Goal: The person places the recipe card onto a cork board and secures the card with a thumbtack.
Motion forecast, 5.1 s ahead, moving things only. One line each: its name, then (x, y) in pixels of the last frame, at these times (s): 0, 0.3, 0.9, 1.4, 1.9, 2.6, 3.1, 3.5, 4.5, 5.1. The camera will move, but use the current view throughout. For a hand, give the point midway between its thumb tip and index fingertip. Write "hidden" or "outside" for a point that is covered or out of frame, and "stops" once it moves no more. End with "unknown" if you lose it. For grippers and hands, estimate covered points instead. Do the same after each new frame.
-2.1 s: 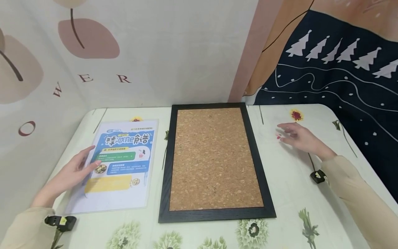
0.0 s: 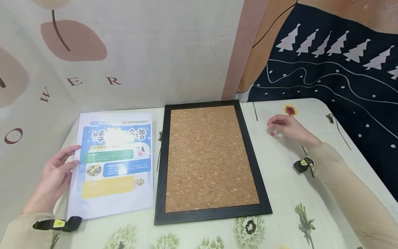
laminated recipe card: (114, 163) (115, 160) (103, 148) (108, 144) (122, 146) (148, 147) (166, 150) (181, 151) (195, 152) (204, 151)
light pink thumbtack: (269, 125) (266, 124) (262, 126) (257, 124) (249, 119) (241, 114) (235, 114) (227, 112) (213, 107) (209, 103)
left hand: (74, 153) (73, 150) (57, 142) (62, 139) (79, 139) (107, 139) (127, 139) (144, 140) (158, 142) (166, 142)
right hand: (264, 125) (260, 124) (259, 127) (254, 125) (246, 119) (238, 113) (230, 113) (221, 112) (208, 107) (204, 103)

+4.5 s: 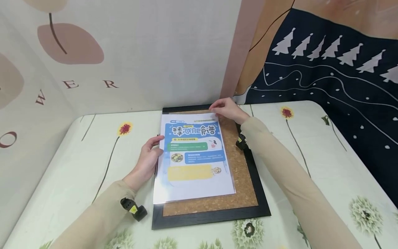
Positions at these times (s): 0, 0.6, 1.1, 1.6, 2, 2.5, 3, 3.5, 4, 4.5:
laminated recipe card: (193, 154) (203, 153) (205, 153) stops
light pink thumbtack: (210, 109) (207, 106) (205, 110) (203, 111) (200, 113) stops
left hand: (156, 144) (164, 145) (166, 145) (167, 146) (168, 147) (168, 147) (168, 147) (169, 146) (169, 141) (169, 141)
right hand: (205, 110) (202, 106) (200, 110) (197, 110) (194, 113) stops

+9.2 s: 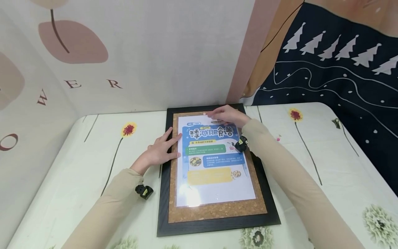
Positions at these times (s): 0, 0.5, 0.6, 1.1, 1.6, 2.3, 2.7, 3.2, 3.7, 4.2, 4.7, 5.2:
right hand: (204, 116) (219, 119) (222, 120) (235, 125) (252, 131) (270, 136) (278, 135) (277, 138) (276, 139) (275, 138) (274, 135) (274, 133)

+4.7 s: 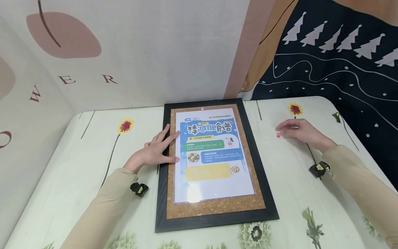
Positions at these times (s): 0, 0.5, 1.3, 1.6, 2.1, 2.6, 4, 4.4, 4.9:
white thumbtack: (277, 129) (277, 128) (275, 125) (272, 120) (258, 121) (243, 124) (204, 139) (197, 141) (183, 146)
right hand: (274, 130) (274, 129) (272, 123) (269, 119) (255, 120) (239, 123) (200, 140) (192, 141) (178, 145)

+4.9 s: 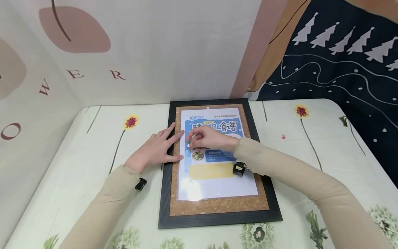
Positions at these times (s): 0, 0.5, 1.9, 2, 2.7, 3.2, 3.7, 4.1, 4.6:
right hand: (183, 143) (177, 144) stops

